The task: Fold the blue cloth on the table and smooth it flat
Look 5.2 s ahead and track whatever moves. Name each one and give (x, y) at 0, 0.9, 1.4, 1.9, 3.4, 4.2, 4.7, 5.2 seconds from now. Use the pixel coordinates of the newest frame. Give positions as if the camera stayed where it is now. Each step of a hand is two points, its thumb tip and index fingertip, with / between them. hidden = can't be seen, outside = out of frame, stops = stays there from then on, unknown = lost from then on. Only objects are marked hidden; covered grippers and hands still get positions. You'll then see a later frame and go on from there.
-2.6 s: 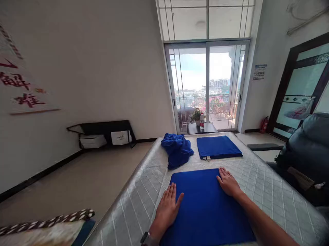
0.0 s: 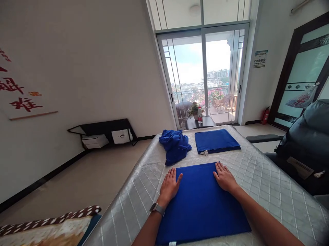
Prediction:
left hand: (182, 176)/(175, 169) (225, 175)/(220, 165) (197, 176)/(192, 168) (182, 177)/(176, 169) (179, 176)/(172, 170) (189, 180)/(182, 172) (180, 179)/(172, 172) (181, 179)/(172, 172)

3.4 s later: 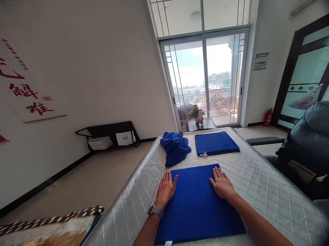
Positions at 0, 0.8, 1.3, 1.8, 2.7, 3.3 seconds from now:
left hand: (178, 177)/(171, 171) (187, 182)/(181, 173) (179, 181)/(171, 173) (179, 181)/(171, 174) (213, 174)/(209, 167) (173, 179)/(170, 173)

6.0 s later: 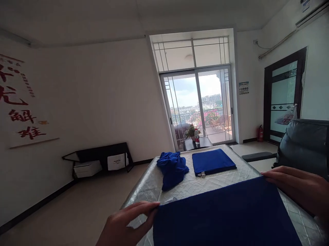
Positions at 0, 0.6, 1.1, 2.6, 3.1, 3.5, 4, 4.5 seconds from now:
blue cloth: (221, 217) (206, 137) (212, 160) stops
blue cloth: (172, 166) (172, 166) (172, 166) (172, 166) (172, 166) (172, 164) (160, 160) (137, 162)
left hand: (161, 208)/(162, 202) (186, 136)/(187, 135) (195, 170)/(197, 169) (208, 178)/(205, 168) (199, 168)/(200, 167) (178, 169)/(176, 168) (151, 150)/(149, 150) (142, 159)/(137, 150)
right hand: (275, 187)/(260, 176) (226, 127)/(225, 127) (230, 161)/(228, 160) (224, 168)/(222, 162) stops

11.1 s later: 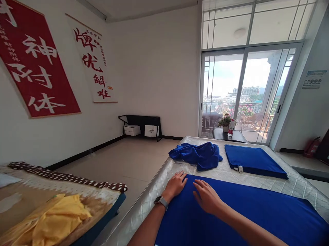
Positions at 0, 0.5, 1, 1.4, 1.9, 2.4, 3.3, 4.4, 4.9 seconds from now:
left hand: (187, 180)/(188, 175) (185, 183)/(187, 174) (186, 182)/(187, 174) (187, 182)/(187, 174) (238, 197)/(238, 188) (217, 191)/(214, 181) (182, 182)/(182, 174) (223, 193)/(220, 183) (184, 183)/(181, 175)
right hand: (194, 193)/(192, 184) (194, 190)/(196, 179) (266, 201)/(265, 191) (294, 207)/(293, 197) (237, 200)/(232, 187) (257, 200)/(254, 190) (299, 210)/(297, 199) (256, 200)/(253, 189) (301, 211)/(297, 196)

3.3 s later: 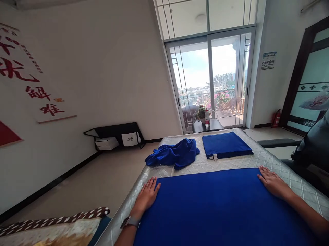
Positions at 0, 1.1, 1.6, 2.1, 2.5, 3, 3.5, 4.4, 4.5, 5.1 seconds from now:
left hand: (158, 187)/(159, 178) (197, 185)/(195, 176) (161, 187)/(158, 179) (165, 184)/(160, 176) (220, 210)/(214, 194) (157, 226)/(157, 206) (169, 220)/(167, 200) unknown
right hand: (260, 177)/(259, 168) (225, 182)/(224, 172) (261, 178)/(258, 167) (253, 180)/(249, 168) (214, 211)/(209, 194) (273, 212)/(269, 194) (270, 208)/(262, 191) (297, 230)/(288, 207) (299, 225)/(291, 205) (211, 193)/(213, 180)

